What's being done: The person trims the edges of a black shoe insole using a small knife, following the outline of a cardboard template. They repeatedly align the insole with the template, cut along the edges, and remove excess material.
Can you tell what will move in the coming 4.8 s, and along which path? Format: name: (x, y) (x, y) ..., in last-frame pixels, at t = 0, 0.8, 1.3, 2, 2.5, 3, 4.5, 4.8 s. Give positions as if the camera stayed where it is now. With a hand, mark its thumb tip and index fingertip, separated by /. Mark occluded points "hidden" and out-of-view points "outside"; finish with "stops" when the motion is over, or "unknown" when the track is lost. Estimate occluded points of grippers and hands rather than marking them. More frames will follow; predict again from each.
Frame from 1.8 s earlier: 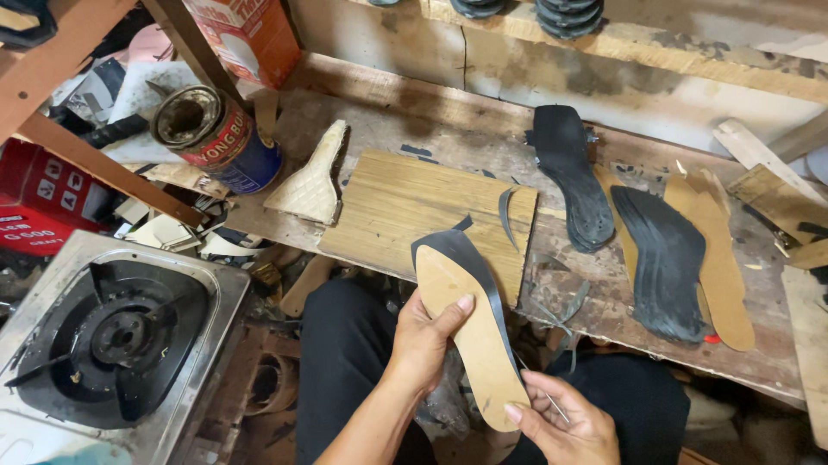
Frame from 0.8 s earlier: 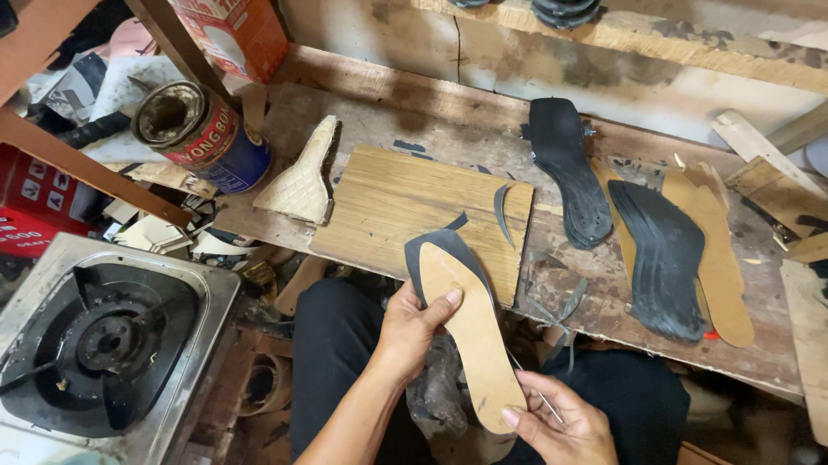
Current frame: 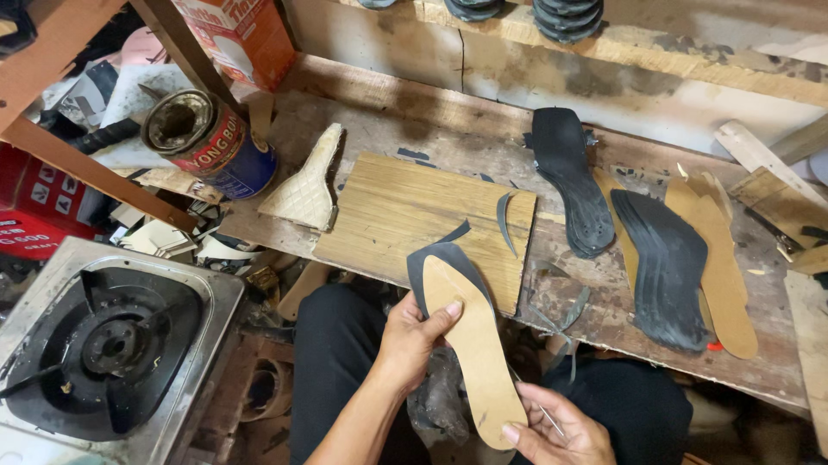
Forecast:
black shoe insole: (468, 336) (468, 340) (467, 340) (469, 340) (472, 343) (476, 349) (468, 347) (478, 362)
tan cardboard insole template: (474, 349) (474, 351) (472, 352) (473, 351) (475, 353) (478, 358) (471, 357) (477, 370)
thin metal tool: (542, 411) (539, 413) (539, 417) (542, 422) (541, 426) (539, 430) (528, 438) (558, 382)
left hand: (458, 305)/(459, 291) (455, 307)/(456, 294) (453, 306)/(455, 295) (454, 307)/(457, 298) (456, 308)/(458, 300) (461, 314)/(463, 305) (455, 312)/(456, 303) (468, 331)/(471, 322)
right hand: (512, 433)/(520, 387) (508, 437)/(518, 387) (504, 438)/(514, 387) (497, 432)/(502, 382) (493, 431)/(497, 378) (510, 420)/(490, 381) (491, 422)/(491, 393) (548, 393)/(546, 366)

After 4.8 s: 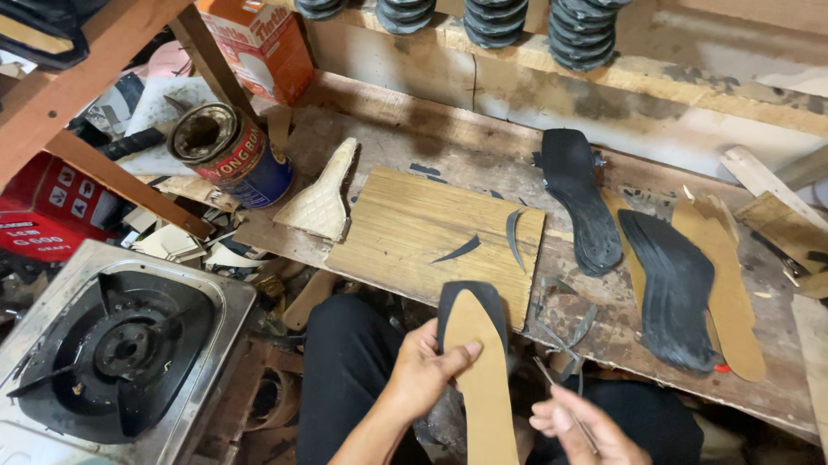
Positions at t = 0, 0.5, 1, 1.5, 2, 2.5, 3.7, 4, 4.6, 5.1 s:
black shoe insole: (485, 377) (496, 388) (497, 392) (496, 392) (496, 393) (487, 385) (498, 396) (500, 397) (492, 380) (466, 322)
tan cardboard insole template: (484, 385) (498, 403) (498, 405) (497, 407) (498, 408) (487, 396) (500, 414) (502, 415) (489, 389) (481, 331)
thin metal tool: (564, 400) (495, 377) (520, 341) (523, 337) (527, 332) (522, 354) (492, 385) (499, 368) (528, 357) (581, 286)
left hand: (476, 346)/(478, 337) (496, 373)/(503, 352) (497, 372)/(504, 357) (499, 372)/(506, 353) (500, 373)/(507, 358) (485, 358)/(490, 346) (502, 387)/(510, 356) (507, 380)/(514, 361) (486, 353)/(491, 342) (473, 289)/(473, 276)
right hand: (554, 412)/(552, 384) (497, 384)/(491, 370) (513, 358)/(513, 342) (512, 366)/(508, 355) (529, 340)/(530, 327) (534, 366)/(534, 353) (496, 391)/(498, 379) (516, 365)/(518, 352) (538, 377)/(535, 364) (570, 314)/(576, 288)

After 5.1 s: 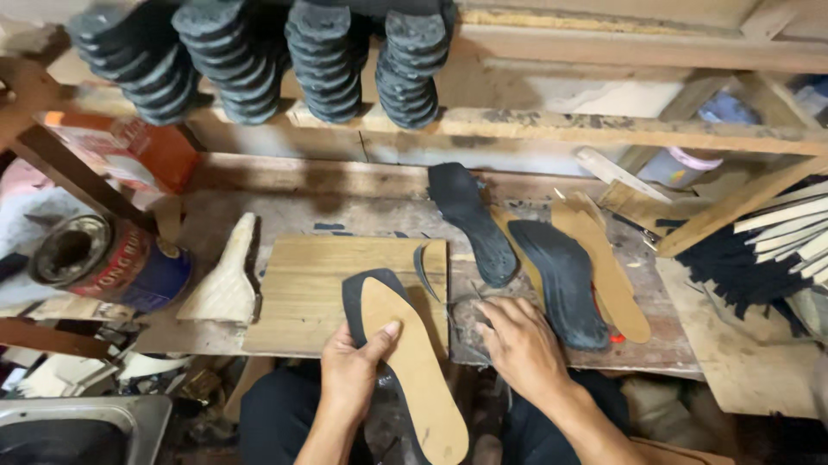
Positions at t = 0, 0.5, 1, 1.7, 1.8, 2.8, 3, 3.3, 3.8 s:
black shoe insole: (395, 362) (414, 343) (409, 337) (410, 343) (411, 343) (409, 348) (405, 351) (407, 352) (412, 350)
tan cardboard insole template: (413, 366) (425, 346) (487, 292) (483, 303) stops
thin metal tool: (481, 300) (506, 311) stops
stack of pointed black insoles: (561, 280) (561, 280) (561, 280) (561, 280) (561, 280) (557, 262) (575, 260) (621, 263) (627, 276)
left hand: (393, 329)/(391, 316) (383, 313)/(402, 316) (379, 315)/(390, 303) (378, 313)/(387, 305) (379, 313)/(387, 304) stops
right hand: (482, 327)/(481, 301) (448, 415)/(453, 367) (491, 348)/(504, 312) (548, 329)/(565, 301) (546, 330)/(569, 297) (554, 317)/(580, 271) (574, 306)/(603, 262) (608, 311)/(637, 268) (573, 317)/(585, 298)

